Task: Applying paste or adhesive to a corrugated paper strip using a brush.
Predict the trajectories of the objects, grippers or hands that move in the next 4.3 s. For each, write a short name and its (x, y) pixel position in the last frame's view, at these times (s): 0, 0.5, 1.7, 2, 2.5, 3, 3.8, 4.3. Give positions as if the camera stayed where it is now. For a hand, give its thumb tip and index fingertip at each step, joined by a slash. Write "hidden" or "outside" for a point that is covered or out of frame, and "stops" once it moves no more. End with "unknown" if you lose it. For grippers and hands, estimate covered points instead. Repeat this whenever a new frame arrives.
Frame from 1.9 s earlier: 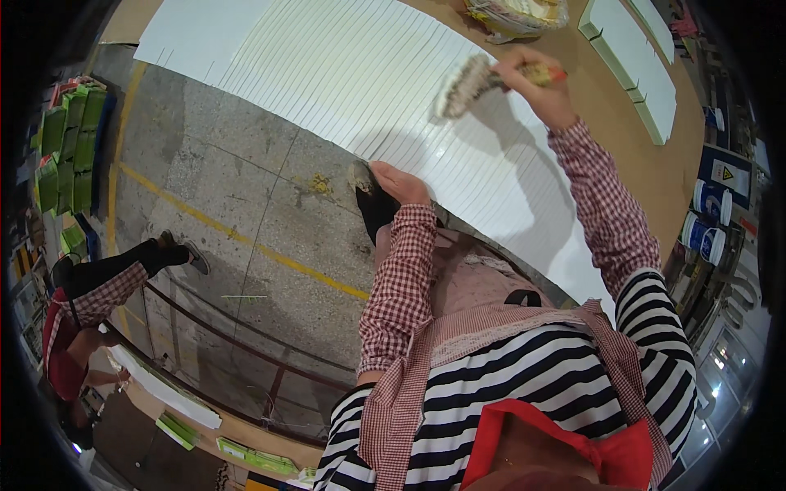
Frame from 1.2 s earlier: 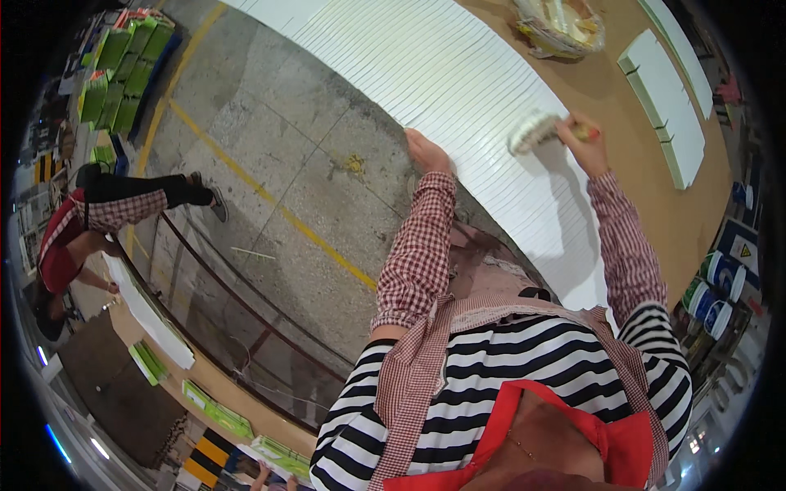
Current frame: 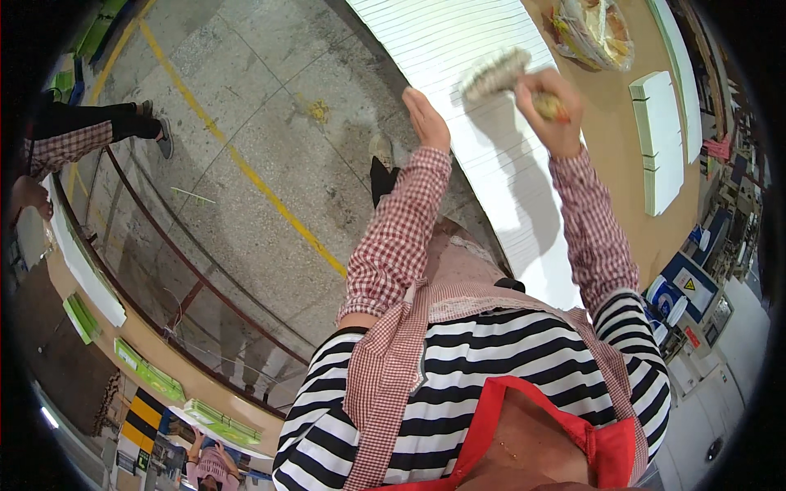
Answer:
wide paste brush with yellow-red handle: (513, 81) (527, 116) (539, 81) (578, 190) (515, 50) (573, 174) (567, 136) (565, 113)
left hand: (412, 90)/(404, 90) (432, 112)/(422, 110) (457, 125)/(455, 122) (442, 133)/(434, 127) (447, 135)/(440, 127) (440, 137)/(428, 132) (436, 134)/(423, 127) (436, 139)/(426, 133)
right hand: (519, 88)/(530, 89) (535, 123)/(546, 125) (561, 92)/(562, 94) (588, 190)/(588, 190) (533, 46)/(529, 47) (588, 180)/(586, 181) (582, 139)/(580, 144) (577, 114)/(577, 121)

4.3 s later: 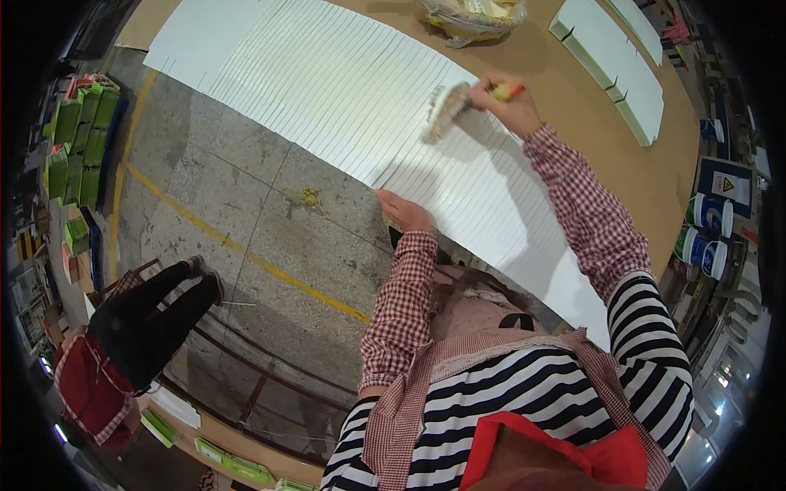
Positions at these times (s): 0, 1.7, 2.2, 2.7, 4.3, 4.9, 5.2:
wide paste brush with yellow-red handle: (461, 103) (430, 84) (490, 133) (473, 129) (520, 170) (628, 194) (619, 230)
plastic-lined paste pot with red handle: (474, 14) (474, 14) (474, 14) (474, 14) (474, 14) (474, 14) outside
left hand: (378, 192)/(376, 188) (321, 163)/(322, 162) (321, 163)/(324, 163) (343, 175)/(357, 171) (391, 190)/(409, 190) (392, 10)/outside (364, 27)/(363, 20)
right hand: (471, 96)/(478, 102) (442, 76)/(450, 80) (494, 119)/(503, 127) (479, 132)/(483, 132) (523, 174)/(529, 172) (648, 223)/(644, 218) (639, 256)/(633, 252)

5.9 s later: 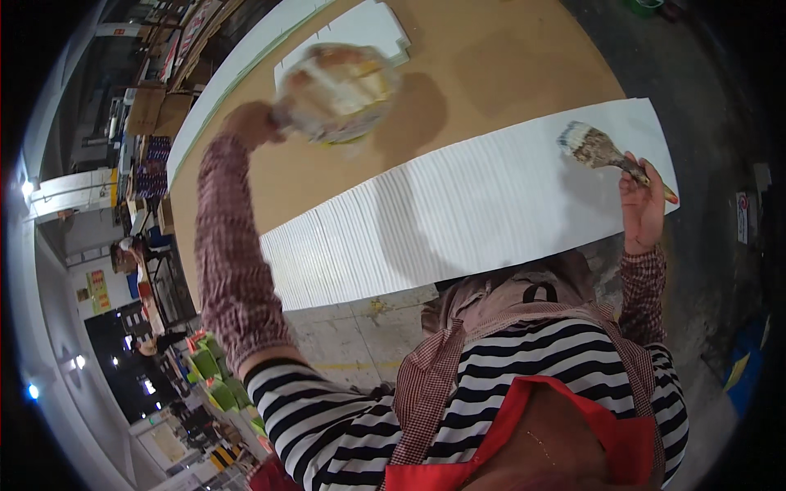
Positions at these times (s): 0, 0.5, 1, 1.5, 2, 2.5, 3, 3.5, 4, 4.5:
wide paste brush with yellow-red handle: (608, 156) (670, 158) (590, 21) (538, 33) (555, 25) (551, 25) outside (475, 123) (346, 249) (398, 225)
plastic-lined paste pot with red handle: (336, 92) (546, 46) (564, 50) stops
left hand: (279, 142)/(269, 134) (506, 94)/(493, 85) (507, 114)/(496, 85) (471, 326)/(454, 323) (470, 328)/(456, 329) (473, 332)/(461, 334) (440, 323)/(432, 328) (353, 298)/(347, 304) (361, 290)/(350, 296) (362, 293)/(350, 298)
right hand: (648, 171)/(638, 161) (703, 179)/(697, 165) (600, 2)/(597, 2) (530, 15)/(543, 16) outside outside outside (497, 88)/(486, 92) (345, 246)/(350, 239) (393, 218)/(400, 212)

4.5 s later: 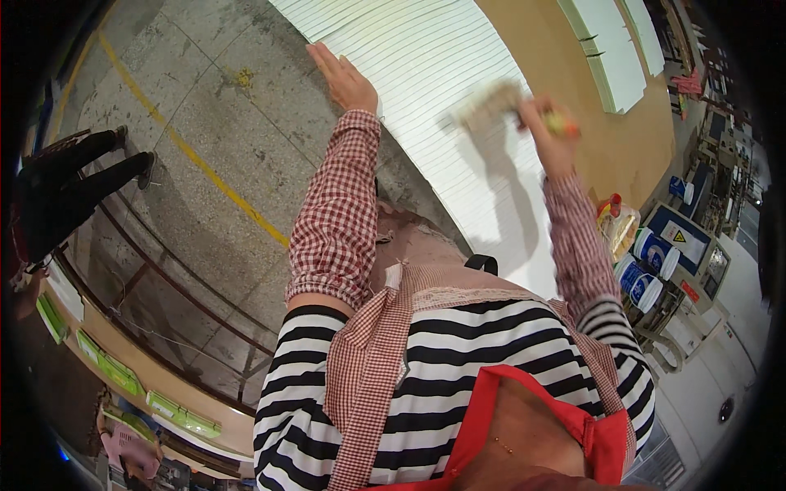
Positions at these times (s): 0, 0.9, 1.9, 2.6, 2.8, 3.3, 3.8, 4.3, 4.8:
wide paste brush with yellow-red handle: (505, 106) (464, 37) (478, 63) (499, 84) (533, 137) (504, 63) (515, 80) (529, 111) (534, 113)
left hand: (342, 55)/(318, 41) (333, 45)/(305, 36) (342, 54)/(314, 43) (327, 41)/(295, 35) (339, 44)/(312, 36) (342, 51)/(316, 44) (345, 52)/(317, 45) (343, 51)/(315, 45) (342, 48)/(311, 41)
right hand: (520, 104)/(522, 109) (480, 39)/(486, 40) (495, 60)/(499, 68) (516, 86)/(519, 90) (547, 128)/(550, 134) (524, 56)/(528, 62) (534, 75)/(538, 78) (547, 102)/(549, 106) (557, 111)/(558, 113)

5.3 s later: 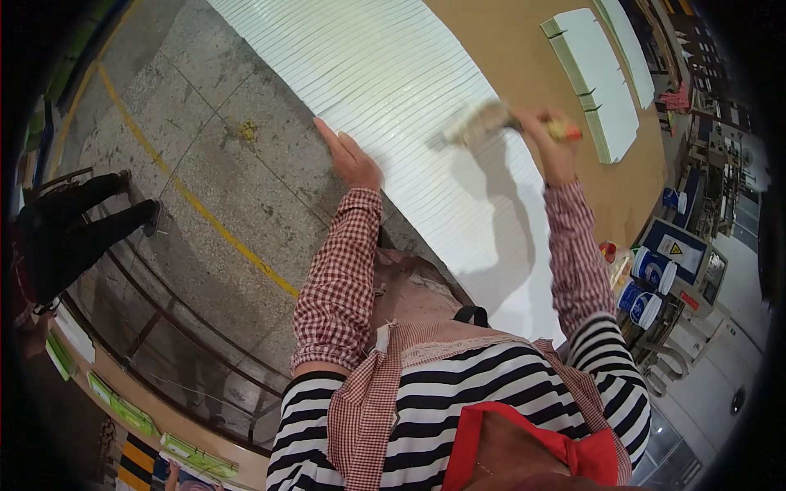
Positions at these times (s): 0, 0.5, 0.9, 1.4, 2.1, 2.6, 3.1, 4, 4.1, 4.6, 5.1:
wide paste brush with yellow-red handle: (491, 120) (454, 129) (443, 150) (458, 169) (443, 137) (411, 95) (436, 122) (507, 251) (521, 267) (539, 216) (438, 124)
right hand: (520, 117)/(524, 123) (476, 118)/(484, 123) (447, 143)/(459, 141) (468, 160)/(480, 165) (460, 142)/(467, 143) (426, 91)/(436, 90) (448, 122)/(457, 118) (517, 260)/(522, 260) (533, 272)/(536, 272) (580, 226)/(565, 218) (453, 126)/(456, 117)

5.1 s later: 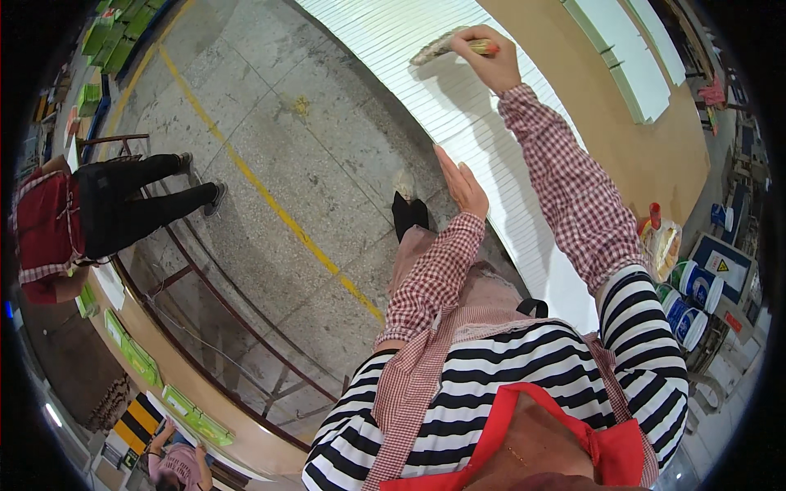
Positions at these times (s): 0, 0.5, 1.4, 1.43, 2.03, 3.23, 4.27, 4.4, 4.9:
wide paste brush with yellow-red handle: (445, 45) (551, 169) (568, 168) (566, 153) (564, 155) (585, 195) (517, 99) (491, 53) (484, 38)
right hand: (457, 44)/(461, 41) (558, 167)/(564, 171) (582, 166)/(582, 170) (580, 153)/(579, 156) (574, 140)/(576, 148) (596, 183)/(599, 192) (532, 103)/(540, 107) (496, 52)/(505, 55) (497, 27)/(501, 32)

